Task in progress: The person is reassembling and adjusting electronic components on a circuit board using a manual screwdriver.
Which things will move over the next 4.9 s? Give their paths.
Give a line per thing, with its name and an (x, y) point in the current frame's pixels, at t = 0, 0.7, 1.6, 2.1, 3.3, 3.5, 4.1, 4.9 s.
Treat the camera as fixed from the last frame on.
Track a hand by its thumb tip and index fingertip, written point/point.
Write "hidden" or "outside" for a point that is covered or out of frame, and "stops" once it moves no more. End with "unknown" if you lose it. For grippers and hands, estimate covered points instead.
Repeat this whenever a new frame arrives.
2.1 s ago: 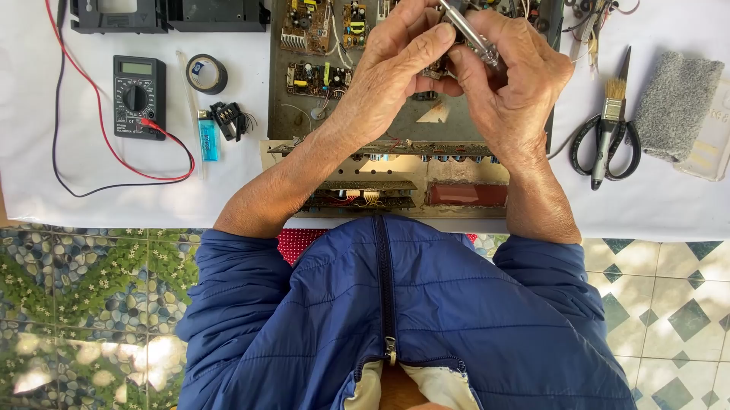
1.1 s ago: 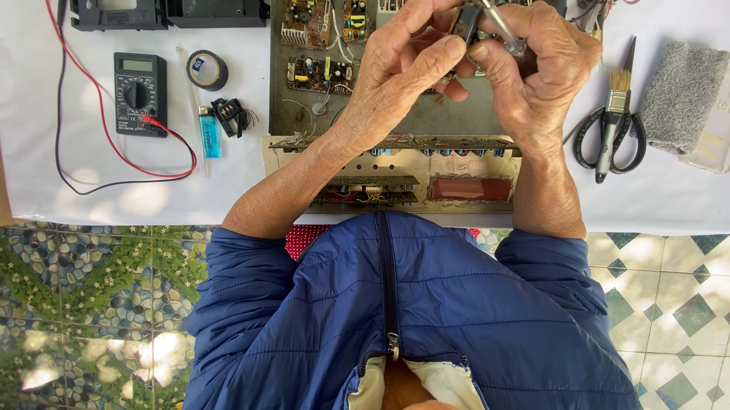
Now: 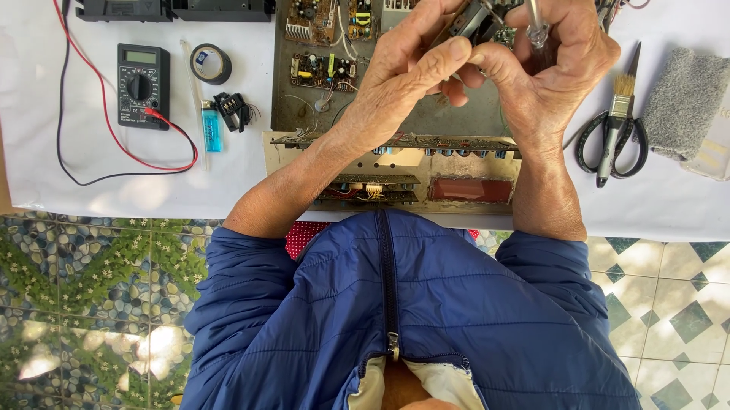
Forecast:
clear-handled screwdriver: (535, 20) (553, 24) (506, 75) (503, 76) (494, 89) (488, 84) (510, 70) (522, 66)
small circuit board with two black jack sockets: (465, 31) (432, 32) (421, 31) (420, 30) (418, 33) (417, 34) (420, 37) (422, 42)
left hand: (459, 48)/outside (422, 33)/outside (421, 53)/outside (424, 53)/outside (418, 54)/outside (416, 55)/outside (420, 61)/outside (426, 61)/(430, 5)
right hand: (473, 56)/(519, 28) (566, 34)/(576, 23) (516, 88)/(521, 65) (514, 79)/(509, 62) (494, 114)/(508, 102) (481, 116)/(534, 88) (510, 83)/(542, 74) (534, 62)/(525, 53)

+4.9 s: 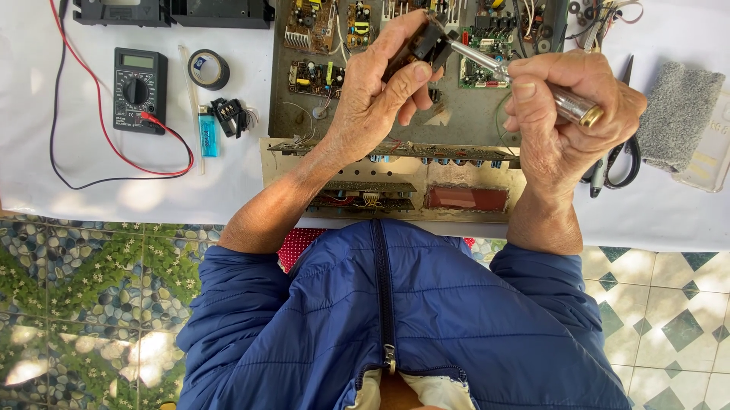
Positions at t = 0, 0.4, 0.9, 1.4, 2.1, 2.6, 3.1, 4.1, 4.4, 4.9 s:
clear-handled screwdriver: (516, 77) (514, 84) (494, 93) (496, 84) (460, 89) (470, 119) (524, 74) (494, 86) stops
small circuit board with two black jack sockets: (419, 51) (420, 52) (417, 51) (417, 53) (407, 48) (389, 39) (403, 61) (422, 85) (418, 88) (420, 92)
left hand: (423, 70)/(427, 16) (423, 70)/(433, 23) (418, 73)/(420, 17) (419, 71)/(422, 20) (415, 62)/(417, 13) (392, 54)/outside (390, 62)/(409, 28) (410, 69)/(451, 103) (406, 62)/(444, 96) (408, 74)/(445, 99)
right hand: (527, 74)/(519, 65) (526, 82)/(523, 81) (490, 97)/(499, 88) (489, 81)/(493, 77) (446, 101)/(456, 93) (474, 144)/(473, 136) (518, 92)/(525, 96) (448, 65)/(458, 48) (443, 66)/(460, 63) (445, 66)/(449, 68)

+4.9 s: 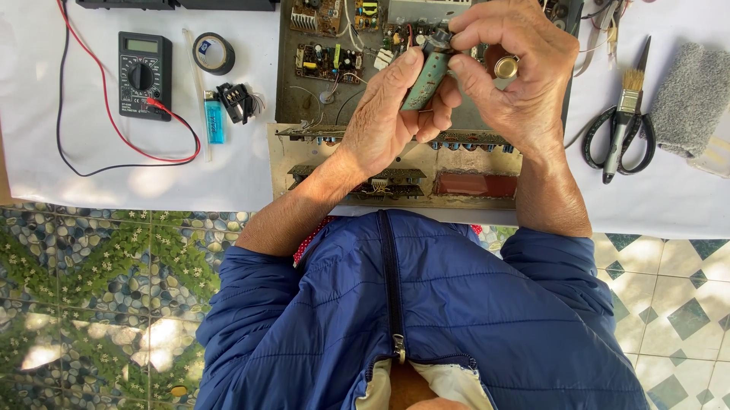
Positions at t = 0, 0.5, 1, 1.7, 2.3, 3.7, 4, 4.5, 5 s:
clear-handled screwdriver: (503, 65) (483, 66) (503, 55) (507, 48) (473, 89) (455, 95) (474, 98) (484, 110) (487, 124)
small circuit board with two black jack sockets: (428, 73) (438, 58) (421, 58) (433, 49) (431, 49) (432, 72) (426, 73) (432, 83) (423, 85)
left hand: (416, 54)/(453, 81) (439, 80)/(452, 55) (429, 59)/(419, 15) (445, 50)/(426, 8) (434, 51)/(424, 24) (411, 70)/(429, 45) (430, 85)/(428, 50) (441, 112)/(428, 14) (413, 74)/(438, 66)
right hand: (454, 46)/(458, 48) (473, 43)/(466, 45) (468, 53)/(453, 36) (458, 38)/(452, 28) (435, 39)/(439, 41) (463, 58)/(452, 68) (442, 52)/(440, 62) (481, 65)/(463, 87) (438, 89)/(457, 88)

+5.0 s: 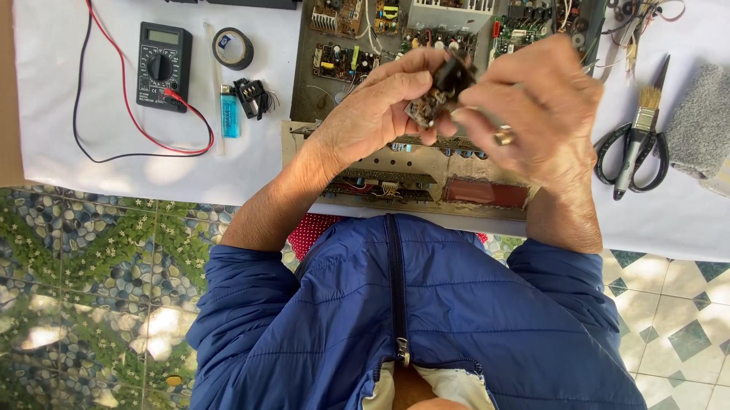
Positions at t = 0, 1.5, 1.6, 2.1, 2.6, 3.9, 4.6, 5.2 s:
clear-handled screwdriver: (502, 134) (515, 54) (506, 54) (487, 90) (468, 109) (488, 112) (537, 97) hidden
small circuit board with two black jack sockets: (439, 92) (426, 68) (422, 59) (412, 68) (416, 82) (415, 74) (408, 57) (371, 23)
left hand: (430, 81)/(456, 74) (410, 82)/(435, 14) (401, 69)/(424, 7) (402, 58)/(439, 25) (409, 61)/(445, 53) (433, 84)/(448, 55) (420, 58)/(433, 39) (346, 11)/outside
right hand: (454, 97)/(474, 97) (597, 11)/(540, 41) (580, 23)/(521, 45) (505, 98)/(490, 72) (473, 116)/(460, 107) (484, 120)/(487, 106) (529, 108)/(534, 85) unknown

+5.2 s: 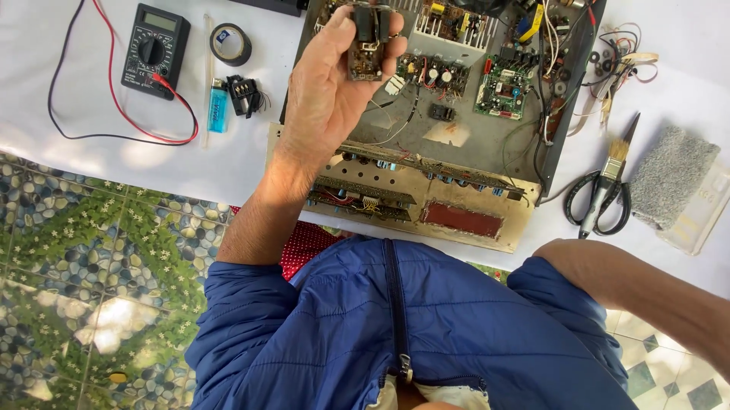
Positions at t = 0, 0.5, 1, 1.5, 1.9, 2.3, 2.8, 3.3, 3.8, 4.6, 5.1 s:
clear-handled screwdriver: hidden hidden (529, 105) (504, 111) (485, 117) (473, 114) (473, 118) (469, 114) (471, 106) (475, 103) (472, 114)
small circuit board with two black jack sockets: (367, 43) (454, 26) (433, 57) (434, 70) (435, 83) (434, 77) (435, 85) (429, 77) (439, 74) (446, 70) (441, 79)
left hand: (345, 28)/(381, 5) (440, 13)/(460, 0) (420, 45)/(471, 10) (417, 54)/(464, 28) (421, 69)/(463, 50) (441, 103)/(450, 30) (433, 103)/(452, 60) (431, 94)/(443, 55) (436, 91)/(440, 37) (450, 93)/(451, 39) (441, 97)/(448, 50)

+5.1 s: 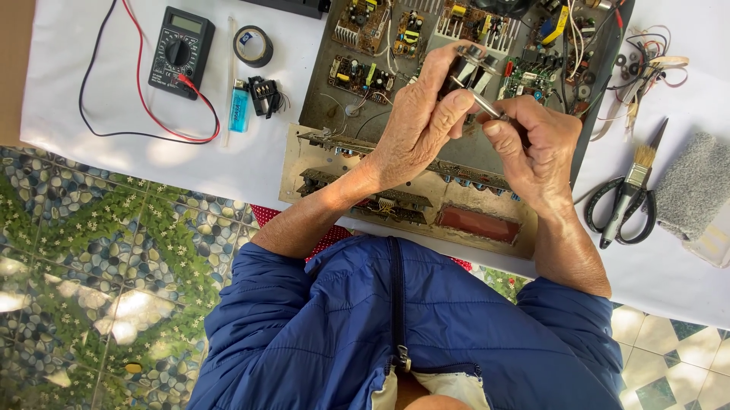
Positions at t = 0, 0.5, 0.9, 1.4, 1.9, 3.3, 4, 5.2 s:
clear-handled screwdriver: (497, 114) (507, 118) (489, 122) (497, 126) (485, 125) (489, 126) (490, 131) (483, 124)
small circuit board with two black jack sockets: (468, 77) (470, 84) (473, 91) (474, 89) (471, 99) (471, 110) (475, 114) (469, 104)
left hand: (467, 95)/(476, 47) (468, 102)/(492, 59) (474, 112)/(487, 66) (472, 107)/(489, 67) (475, 122)/(491, 73) (471, 133)/(479, 84) (477, 138)/(491, 89) (472, 121)/(483, 81)
right hand: (490, 125)/(488, 120) (489, 128)/(505, 103) (482, 134)/(485, 134) (480, 126)/(498, 120) (479, 139)/(492, 96) (485, 143)/(504, 104) (490, 151)/(508, 116) (491, 139)/(490, 117)

